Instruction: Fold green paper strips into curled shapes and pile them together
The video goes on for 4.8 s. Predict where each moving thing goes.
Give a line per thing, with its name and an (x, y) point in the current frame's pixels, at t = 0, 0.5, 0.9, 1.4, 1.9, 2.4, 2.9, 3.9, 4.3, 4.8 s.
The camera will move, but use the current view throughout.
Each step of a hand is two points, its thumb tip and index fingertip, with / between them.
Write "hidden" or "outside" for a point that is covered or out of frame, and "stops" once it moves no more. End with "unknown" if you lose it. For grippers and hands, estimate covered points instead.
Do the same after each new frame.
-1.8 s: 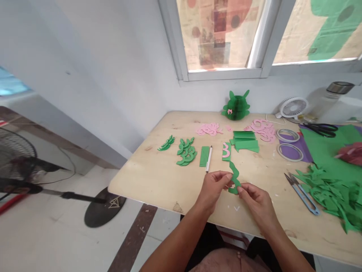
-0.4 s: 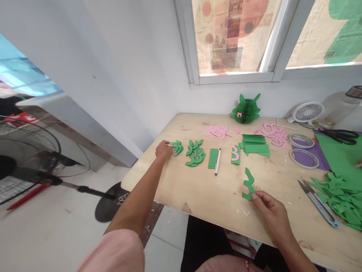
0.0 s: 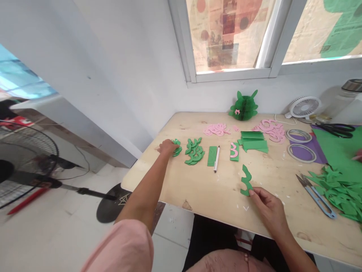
wavy green paper strip with white tape bits: hidden hidden hidden hidden (212, 170) (249, 183) stops
pile of green paper strips with white tape bits: (176, 147) (178, 154) (211, 179) (218, 185) (210, 196) stops
left hand: (176, 145)/(172, 143) (179, 150)/(175, 148) (209, 177)/(206, 167) (215, 178)/(214, 178) (211, 173)/(209, 174) (247, 183)/(242, 187) (245, 181)/(241, 184) (247, 182)/(242, 184) stops

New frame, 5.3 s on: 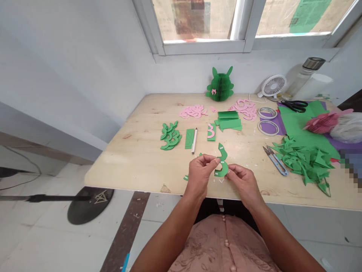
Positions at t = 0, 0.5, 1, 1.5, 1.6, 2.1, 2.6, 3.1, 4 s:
wavy green paper strip with white tape bits: (222, 161) (224, 161) (224, 161) (225, 160) (225, 160) (225, 161) (225, 162) (225, 162) (224, 193)

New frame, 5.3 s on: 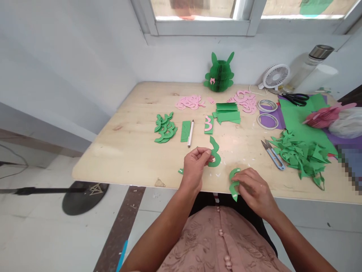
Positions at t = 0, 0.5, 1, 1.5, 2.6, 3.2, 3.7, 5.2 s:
plain wavy green paper strip: (214, 153) (222, 156) (220, 156) (233, 170) (228, 162) (231, 164) stops
wavy green paper strip with white tape bits: (234, 184) (243, 164) (237, 159) (239, 157) (239, 168) (232, 165) stops
left hand: (212, 151)/(211, 152) (220, 154)/(218, 155) (219, 155)/(216, 156) (231, 166)/(229, 169) (226, 160)/(223, 163) (228, 161)/(226, 164) (228, 161)/(227, 163) (228, 164)/(225, 163)
right hand: (240, 184)/(232, 181) (244, 167)/(243, 164) (236, 160)/(238, 162) (239, 160)/(238, 161) (244, 166)/(242, 168) (235, 165)/(233, 168) stops

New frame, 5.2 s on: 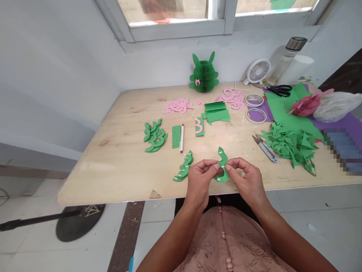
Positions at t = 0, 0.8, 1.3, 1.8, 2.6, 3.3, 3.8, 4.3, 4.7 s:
wavy green paper strip with white tape bits: (222, 165) (224, 167) (225, 162) (224, 165) (227, 171) (229, 173) stops
left hand: (221, 165)/(218, 164) (222, 166)/(220, 166) (224, 167)/(223, 165) (224, 167)/(222, 166) (226, 170)/(224, 170) (227, 173)/(224, 173) (231, 176)/(228, 176) (230, 176)/(228, 175) (229, 174)/(227, 174)
right hand: (227, 166)/(225, 169) (229, 161)/(229, 154) (223, 159)/(223, 153) (223, 158)/(222, 154) (222, 161)/(226, 163) (233, 152)/(224, 158) (235, 159)/(228, 161) stops

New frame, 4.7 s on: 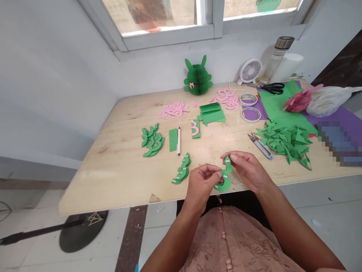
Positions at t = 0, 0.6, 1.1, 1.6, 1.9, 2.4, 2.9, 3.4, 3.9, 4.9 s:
wavy green paper strip with white tape bits: (226, 174) (226, 175) (225, 172) (224, 170) (225, 168) (228, 166) (228, 166) (228, 166) (216, 163) (215, 163)
left hand: (224, 173)/(222, 173) (224, 174)/(223, 174) (223, 171)/(222, 171) (222, 169)/(221, 169) (221, 167)/(220, 165) (225, 183)/(222, 170) (223, 185)/(222, 170) (223, 182)/(223, 174) (218, 178)/(219, 170) (219, 177)/(219, 167)
right hand: (229, 157)/(222, 158) (227, 159)/(224, 160) (228, 156)/(223, 158) (225, 159)/(223, 164) (226, 160)/(226, 167) (229, 158)/(230, 162) (229, 158)/(230, 163) (228, 159)/(229, 163) (229, 170)/(226, 163) (226, 172)/(222, 172)

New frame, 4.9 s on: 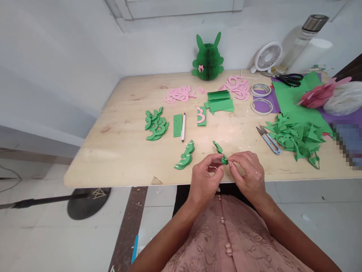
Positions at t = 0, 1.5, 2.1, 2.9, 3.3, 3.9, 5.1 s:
left hand: (224, 167)/(225, 157) (222, 167)/(220, 158) (221, 166)/(220, 159) (223, 164)/(224, 164) (228, 167)/(225, 166) (224, 160)/(223, 157) (224, 155)/(223, 155)
right hand: (231, 163)/(227, 163) (226, 167)/(223, 166) (235, 161)/(232, 154) (232, 160)/(231, 150) (230, 161)/(228, 150) (226, 162)/(222, 153) (223, 160)/(222, 152)

